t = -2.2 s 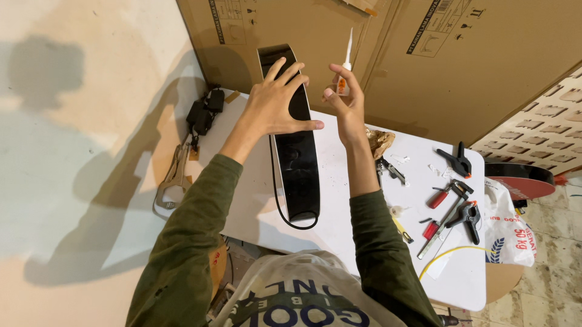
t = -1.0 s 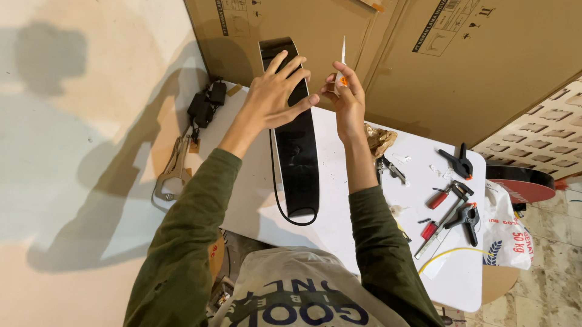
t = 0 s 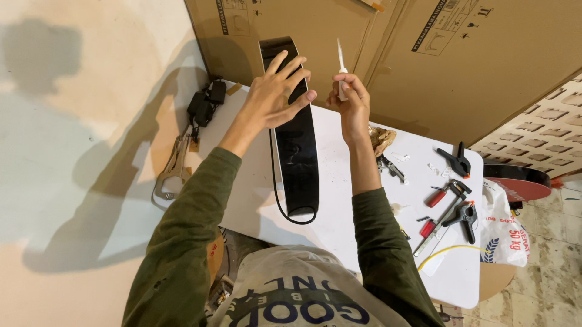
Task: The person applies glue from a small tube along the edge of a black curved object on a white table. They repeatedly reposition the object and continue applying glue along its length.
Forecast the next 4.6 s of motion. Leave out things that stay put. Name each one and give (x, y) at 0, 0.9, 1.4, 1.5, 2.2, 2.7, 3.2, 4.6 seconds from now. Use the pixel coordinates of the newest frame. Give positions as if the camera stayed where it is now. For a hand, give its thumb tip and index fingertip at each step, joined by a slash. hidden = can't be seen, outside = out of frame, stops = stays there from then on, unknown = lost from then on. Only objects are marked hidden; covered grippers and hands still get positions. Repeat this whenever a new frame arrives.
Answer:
small white glue tube with long nozzle: (344, 84) (355, 96) (372, 114) (366, 112) (370, 113) (368, 111) (364, 112) (396, 104)
left hand: (316, 94)/(306, 82) (316, 91)/(307, 81) (317, 107)/(307, 80) (315, 110)/(307, 80) (310, 90)/(305, 82) stops
right hand: (341, 85)/(334, 82) (356, 99)/(362, 88) (367, 118)/(378, 112) (360, 118)/(371, 107) (358, 113)/(354, 111) (368, 116)/(359, 115) (365, 117)/(354, 115) (399, 107)/(394, 101)

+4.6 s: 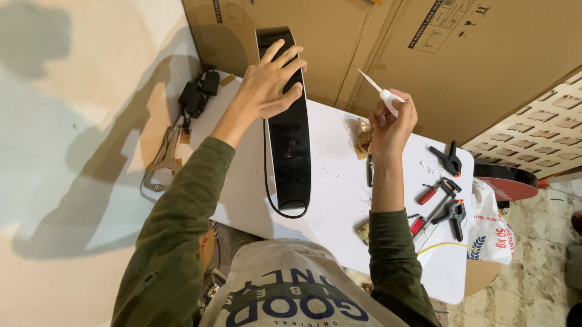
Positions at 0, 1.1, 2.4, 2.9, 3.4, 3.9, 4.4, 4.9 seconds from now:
black round casing with white edges and cord: (288, 124) (288, 122) (287, 122) (288, 123) (292, 125) (297, 129) (299, 129) (296, 121)
small white glue tube with long nozzle: (391, 100) (360, 114) (366, 112) (365, 117) (320, 192) (330, 190) (338, 189) (333, 90)
left hand: (306, 84)/(301, 72) (301, 85)/(300, 72) (300, 86)/(300, 73) (304, 86)/(301, 71) (312, 99)/(312, 54) (314, 174)/(316, 120) (303, 129)/(303, 85) (302, 122)/(305, 75)
right hand: (394, 103)/(389, 97) (357, 117)/(351, 116) (364, 117)/(356, 114) (357, 116)/(368, 115) (293, 212)/(315, 182) (293, 220)/(308, 205) (323, 194)/(329, 177) (310, 97)/(325, 86)

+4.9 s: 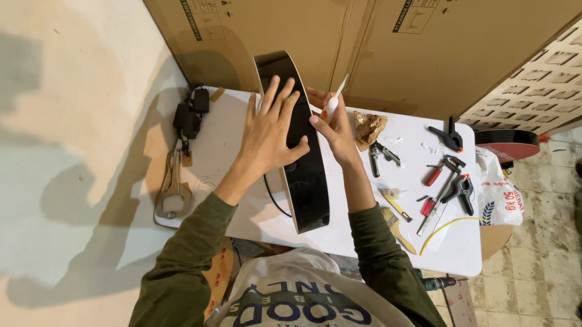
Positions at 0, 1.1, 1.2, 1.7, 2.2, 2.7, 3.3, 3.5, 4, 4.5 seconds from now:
left hand: (304, 141)/(300, 95) (326, 139)/(309, 88) (327, 138)/(311, 85) (327, 136)/(313, 81) (320, 136)/(308, 104) (310, 117)/(306, 106) (309, 116)/(309, 102) (307, 115)/(306, 103) (307, 113)/(306, 103) (322, 120)/(308, 104)
right hand: (309, 118)/(322, 104) (319, 123)/(326, 106) (320, 121)/(327, 106) (315, 118)/(321, 105) (311, 122)/(314, 110) (312, 129)/(317, 111) (315, 126)/(321, 109) (313, 125)/(319, 109) (316, 132)/(319, 110) (321, 133)/(319, 112)

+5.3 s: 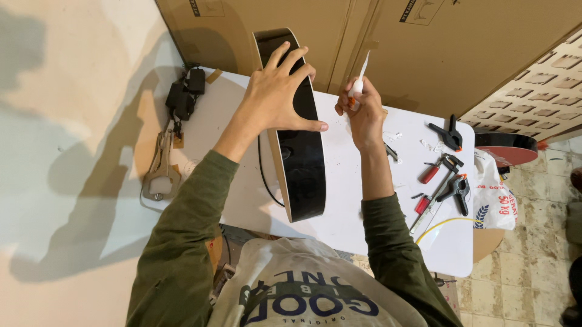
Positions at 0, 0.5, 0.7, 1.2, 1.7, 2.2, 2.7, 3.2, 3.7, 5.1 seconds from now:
small white glue tube with long nozzle: (356, 89) (356, 90) (354, 89) (353, 90) (340, 90) (337, 92) (370, 95) stops
right hand: (354, 96)/(349, 93) (353, 98)/(348, 95) (353, 97)/(345, 93) (352, 98)/(347, 94) (331, 100)/(335, 101) (339, 104)/(335, 88) (374, 97)/(362, 95) (373, 102)/(357, 98) (371, 100)/(356, 97) (369, 97)/(357, 97)

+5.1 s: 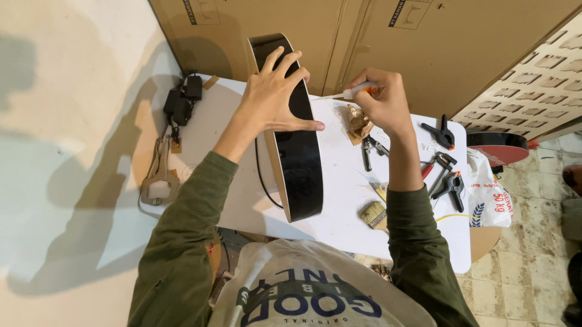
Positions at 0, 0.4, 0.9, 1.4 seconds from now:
small white glue tube with long nozzle: (359, 91) (360, 91) (369, 88) (363, 131)
right hand: (362, 94)/(350, 94) (362, 95)/(349, 95) (370, 93)/(358, 89) (353, 136)/(355, 125)

